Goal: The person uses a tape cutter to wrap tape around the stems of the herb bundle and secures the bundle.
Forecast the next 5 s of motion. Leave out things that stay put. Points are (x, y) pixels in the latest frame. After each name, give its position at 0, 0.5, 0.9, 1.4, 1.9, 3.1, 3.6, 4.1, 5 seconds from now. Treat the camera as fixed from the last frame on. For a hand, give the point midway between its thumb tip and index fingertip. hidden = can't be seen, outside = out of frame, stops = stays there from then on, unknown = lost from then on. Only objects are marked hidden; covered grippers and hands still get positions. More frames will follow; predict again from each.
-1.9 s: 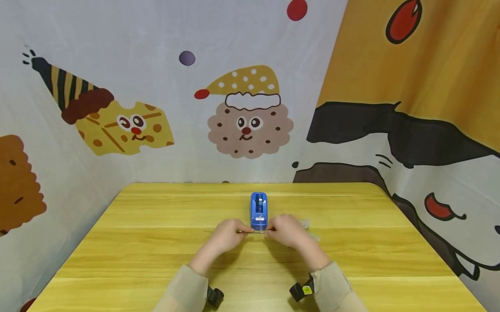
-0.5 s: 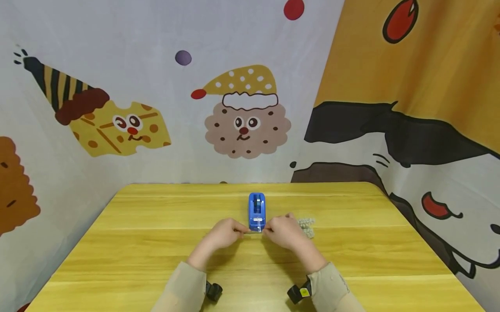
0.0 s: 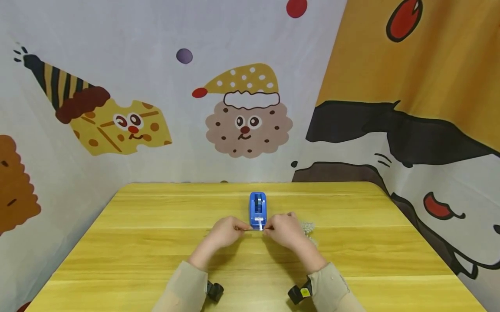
left hand: (248, 233) (248, 230) (248, 232) (248, 233) (248, 225) (254, 200) (254, 200) (255, 200) (247, 224)

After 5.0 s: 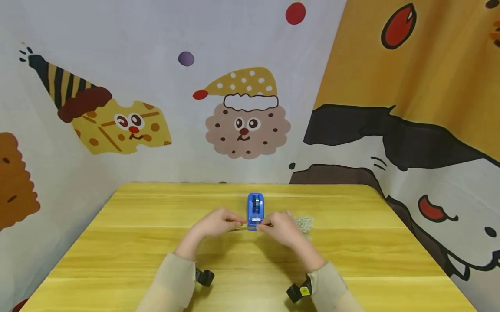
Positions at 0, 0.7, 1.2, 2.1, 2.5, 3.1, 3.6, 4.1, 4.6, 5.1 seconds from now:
right hand: (259, 231) (264, 228) (266, 223) (263, 226) (260, 225) (260, 222) (261, 219) (262, 226) stops

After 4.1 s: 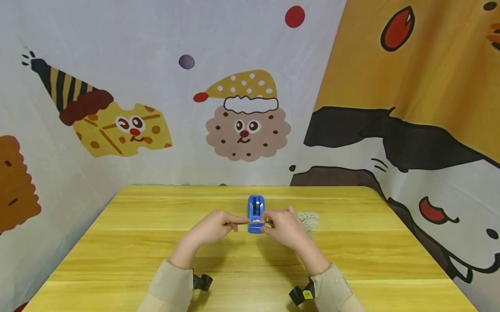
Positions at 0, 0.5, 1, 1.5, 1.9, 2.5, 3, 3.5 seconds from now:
herb bundle with thin stems and small white flowers: (272, 222) (272, 221) (274, 224) (278, 231) (276, 235) (274, 241) (273, 243) (273, 246)
left hand: (240, 225) (241, 224) (243, 227) (247, 235) (242, 240) (243, 246) stops
right hand: (262, 228) (261, 225) (263, 227) (267, 234) (268, 238) (267, 244) (267, 247) (266, 248)

